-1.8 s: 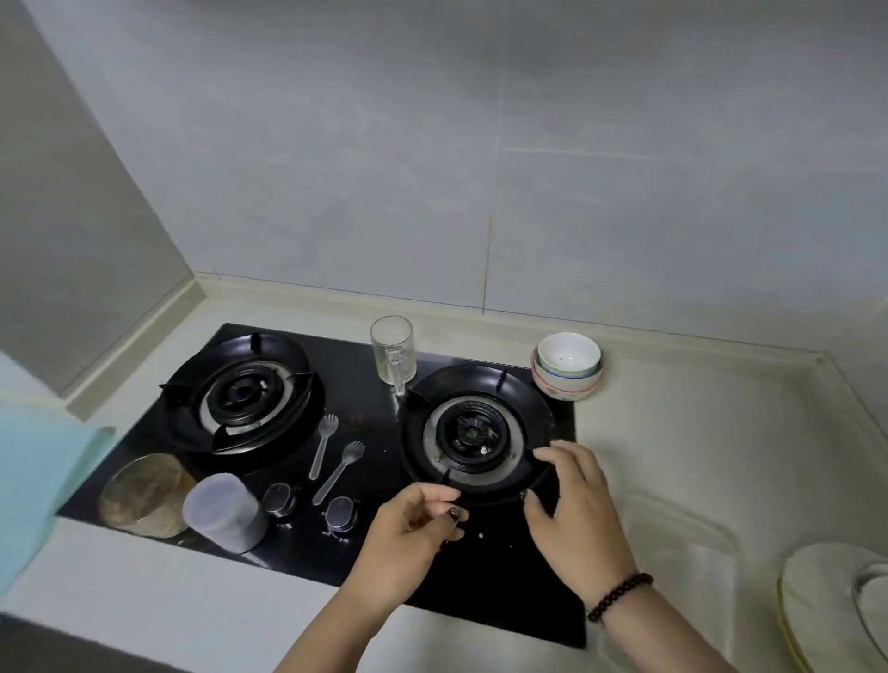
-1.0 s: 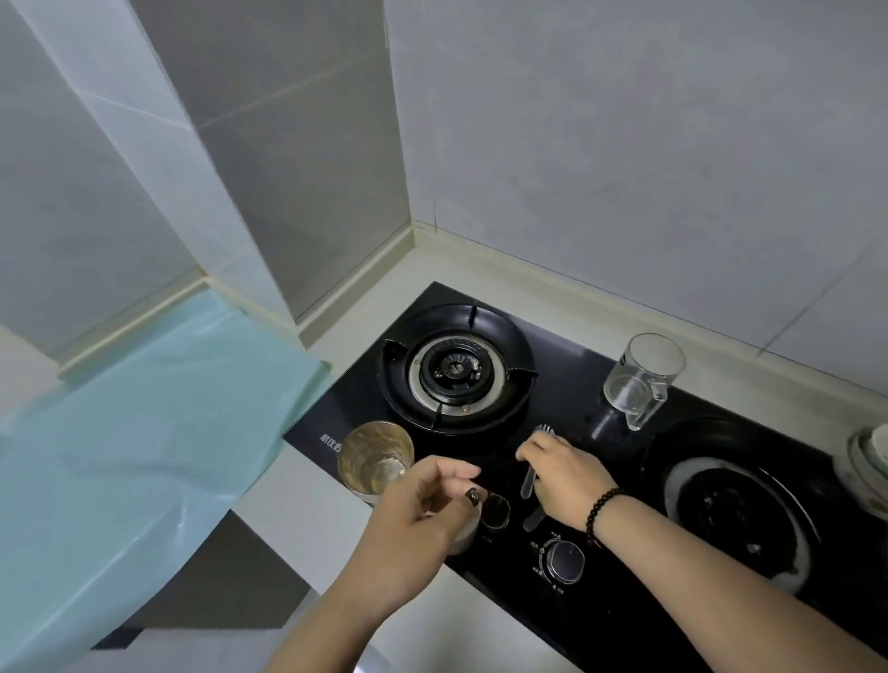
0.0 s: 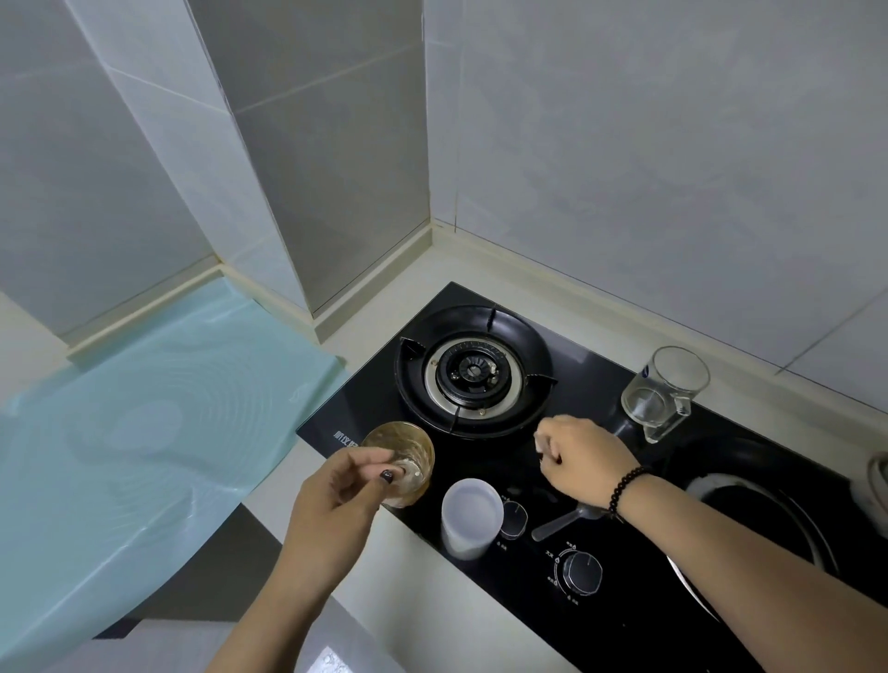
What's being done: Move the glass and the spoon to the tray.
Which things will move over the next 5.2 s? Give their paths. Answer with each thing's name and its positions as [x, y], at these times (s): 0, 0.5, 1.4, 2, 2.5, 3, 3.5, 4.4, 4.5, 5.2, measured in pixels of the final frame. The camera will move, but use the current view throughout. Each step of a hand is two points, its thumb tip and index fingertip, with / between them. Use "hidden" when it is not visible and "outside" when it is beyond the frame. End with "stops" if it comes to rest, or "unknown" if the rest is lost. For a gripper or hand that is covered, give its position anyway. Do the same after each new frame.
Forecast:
clear plastic fork: [484, 468] [413, 444] [421, 454] [426, 462] [426, 462] [426, 462] [426, 462] hidden hidden [407, 466]
clear plastic spoon: [568, 520] [568, 520] [568, 520] [556, 529] [566, 523] [703, 350] [671, 396] [644, 381] [632, 379] [541, 399]
clear glass mug with handle: [663, 390] [663, 390] [663, 390] [663, 390] [663, 390] [663, 390] [663, 390] [641, 368] [628, 365] [538, 400]
left hand: [389, 477]/[397, 461] [369, 512]/[372, 487] [471, 482]/[481, 463] [507, 479]/[519, 458] [509, 479]/[523, 459] [521, 481]/[533, 461] [511, 479]/[524, 459] [491, 481]/[501, 461] [482, 474]/[490, 454] [425, 492]/[382, 425]
right hand: [544, 449]/[546, 455] [432, 419]/[420, 417] [582, 512]/[551, 491] [586, 516]/[559, 484] [598, 520]/[577, 501] [694, 355]/[700, 350] [689, 392]/[714, 378] [666, 384]/[654, 393] [659, 381]/[652, 397] [568, 416]/[574, 448]

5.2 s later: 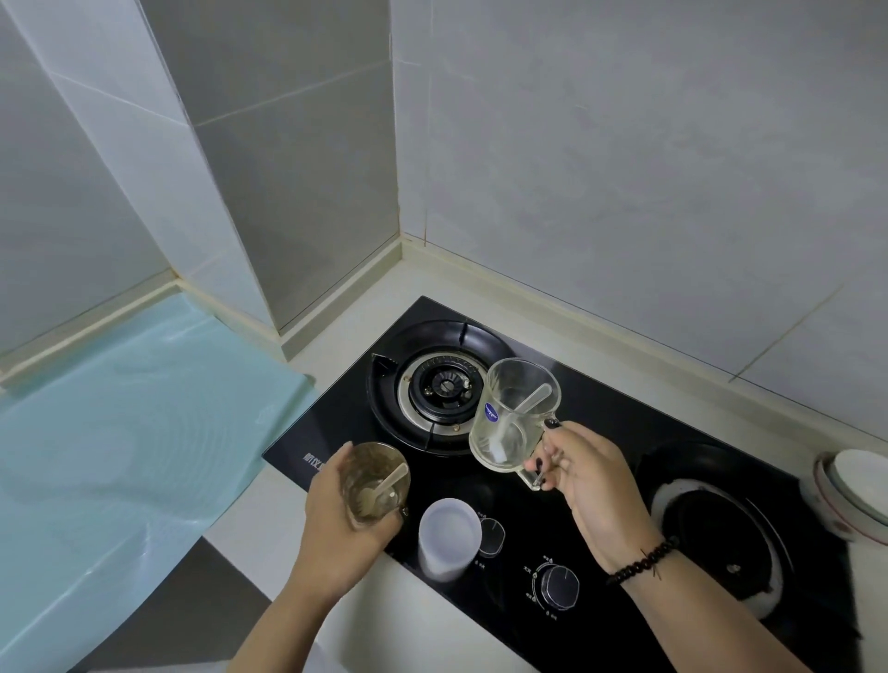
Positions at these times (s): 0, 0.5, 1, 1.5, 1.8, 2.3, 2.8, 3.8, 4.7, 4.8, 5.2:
clear plastic fork: [382, 488] [370, 491] [363, 592] outside outside hidden hidden hidden hidden hidden hidden
clear plastic spoon: [516, 416] [526, 423] [575, 510] outside outside outside hidden hidden hidden hidden hidden
amber drinking glass: [373, 484] [357, 489] [339, 604] outside outside hidden hidden hidden hidden hidden hidden
clear glass mug with handle: [513, 416] [524, 422] [567, 500] outside outside outside hidden outside hidden hidden hidden
left hand: [401, 515]/[355, 446] [395, 517]/[341, 450] [409, 620]/[288, 571] outside outside unknown
right hand: [543, 433]/[551, 465] [553, 441]/[559, 470] [600, 516]/[630, 571] outside outside outside unknown

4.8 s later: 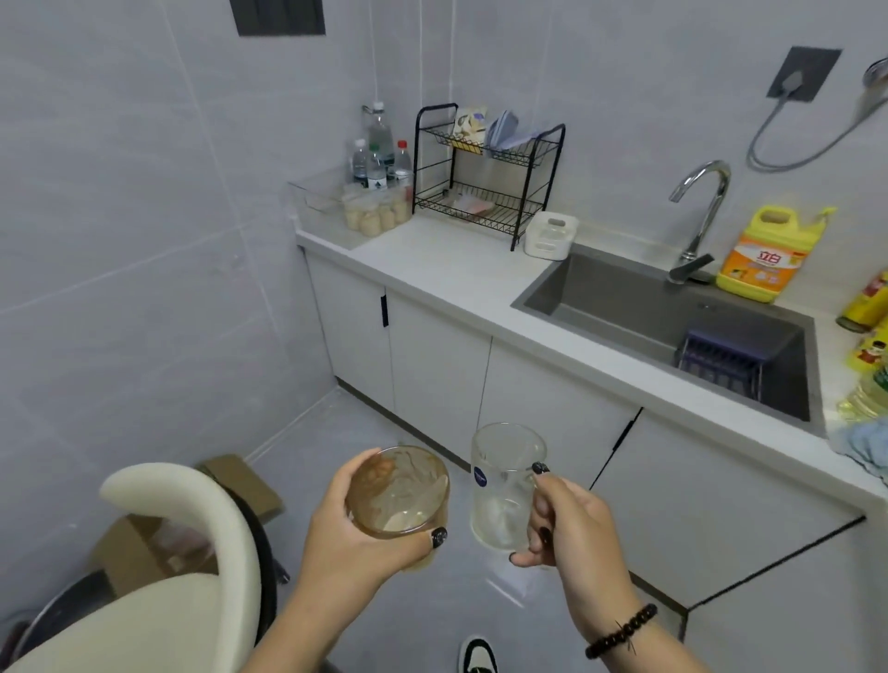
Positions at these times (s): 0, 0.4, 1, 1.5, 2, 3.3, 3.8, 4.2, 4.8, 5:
clear plastic fork: [413, 515] [442, 330] hidden hidden hidden hidden hidden hidden hidden hidden
amber drinking glass: [398, 495] [430, 323] [378, 263] [320, 202] [300, 162] [322, 201] [321, 206] [316, 188] stops
clear glass mug with handle: [506, 487] [503, 307] [436, 241] [360, 188] [351, 141] [335, 136] [332, 146] [328, 159] [330, 169] [334, 182]
left hand: [438, 552]/[398, 459] [466, 349]/[421, 305] [401, 281]/[372, 255] [338, 216]/[316, 195] [317, 169]/[296, 158] [306, 205]/[329, 197] [312, 210]/[331, 200] [319, 187]/[338, 168] [327, 190]/[347, 178] [327, 198]/[348, 187]
right hand: [532, 474]/[544, 513] [519, 315]/[528, 336] [453, 262]/[454, 266] [378, 216]/[368, 216] [369, 167]/[361, 167] [352, 160]/[341, 156] [343, 164]/[336, 166] [343, 180]/[335, 176] [339, 183]/[339, 182] [347, 179]/[346, 179]

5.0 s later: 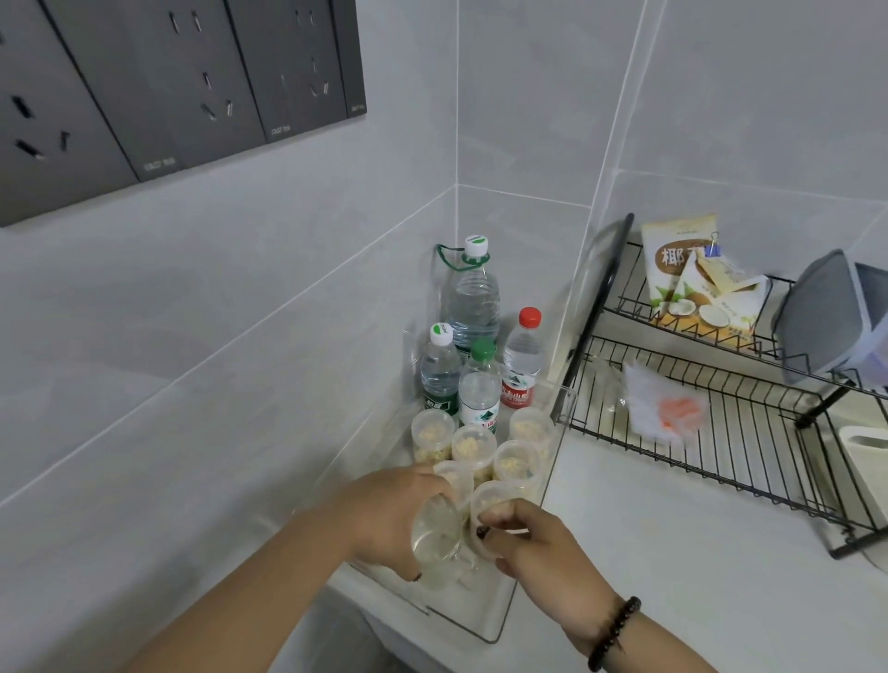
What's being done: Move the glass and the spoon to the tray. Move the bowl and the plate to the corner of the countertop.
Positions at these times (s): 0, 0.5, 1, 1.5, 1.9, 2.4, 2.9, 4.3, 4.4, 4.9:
clear glass mug with handle: [438, 540] [442, 545] [447, 558] [455, 587] [455, 587] [455, 587] hidden hidden hidden hidden
left hand: [419, 573]/[457, 500] [420, 577]/[457, 514] [432, 595]/[458, 514] [501, 536]/[505, 484] [642, 572]/[683, 548] outside unknown
right hand: [480, 533]/[474, 527] [506, 535]/[493, 524] [538, 553]/[522, 538] [625, 582]/[609, 568] [707, 615]/[694, 593] outside unknown

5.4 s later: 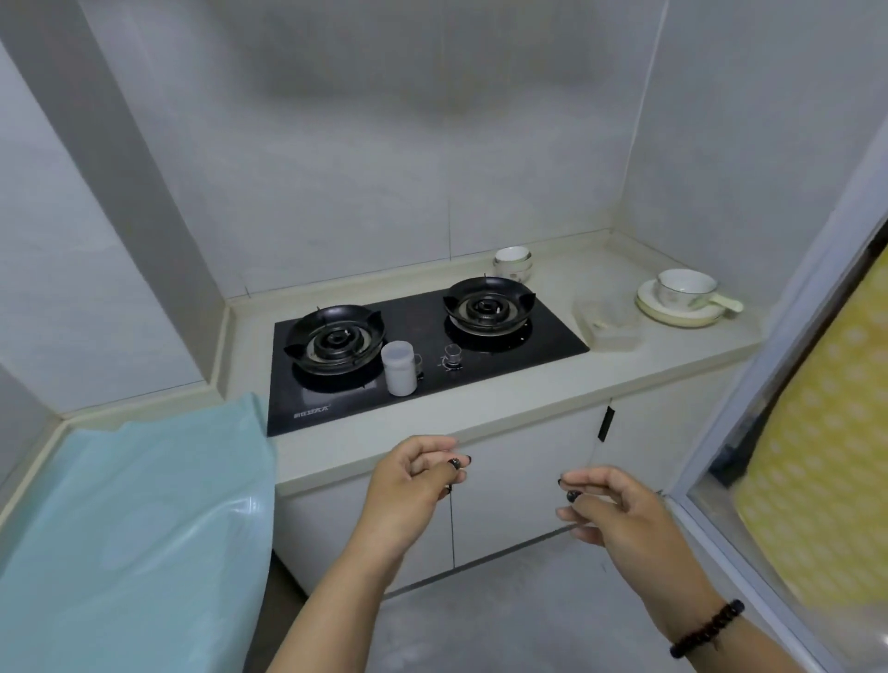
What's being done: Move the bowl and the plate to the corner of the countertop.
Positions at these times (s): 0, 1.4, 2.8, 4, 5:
translucent lidded plastic cup: [400, 368] [404, 348] [582, 282] [558, 299] [420, 490]
rectangular plastic container with bag of oats: [606, 326] [606, 326] [606, 326] [594, 307] [430, 403]
left hand: [451, 469]/[460, 448] [426, 358]/[403, 344] [598, 291]/[581, 271] [577, 306]/[555, 289] [449, 469]/[396, 476]
right hand: [575, 502]/[560, 484] [482, 318]/[476, 310] [640, 298]/[636, 290] [617, 298]/[608, 291] [448, 367]/[435, 360]

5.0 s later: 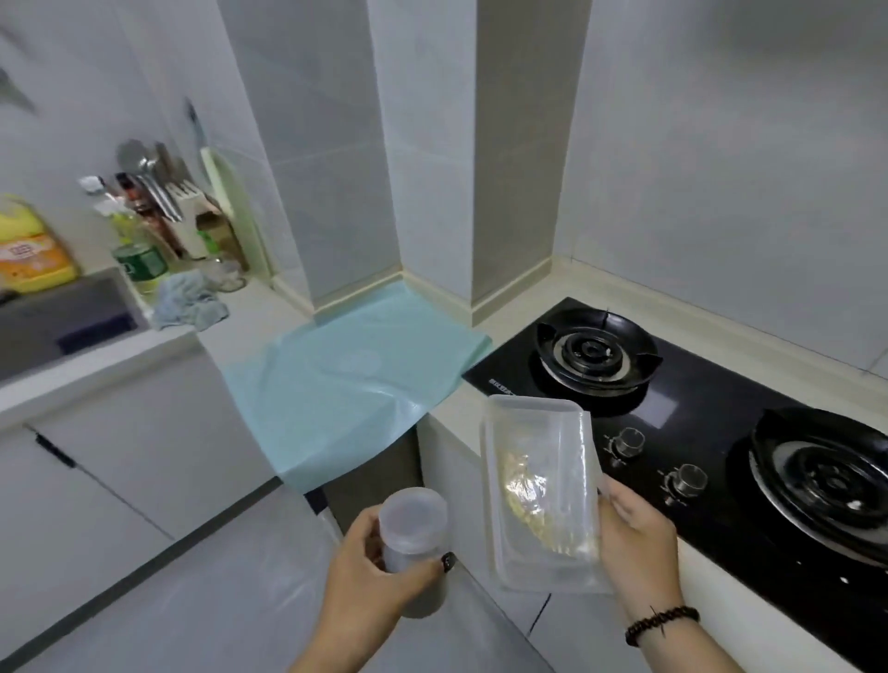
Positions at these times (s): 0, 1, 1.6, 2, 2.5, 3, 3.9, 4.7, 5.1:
translucent lidded plastic cup: [413, 544] outside outside outside outside outside outside outside outside
rectangular plastic container with bag of oats: [544, 493] [89, 464] outside outside outside outside outside outside outside
left hand: [452, 566]/[411, 507] outside outside outside outside outside outside outside outside
right hand: [586, 484]/[581, 461] [99, 425]/[86, 416] outside outside outside outside outside outside outside

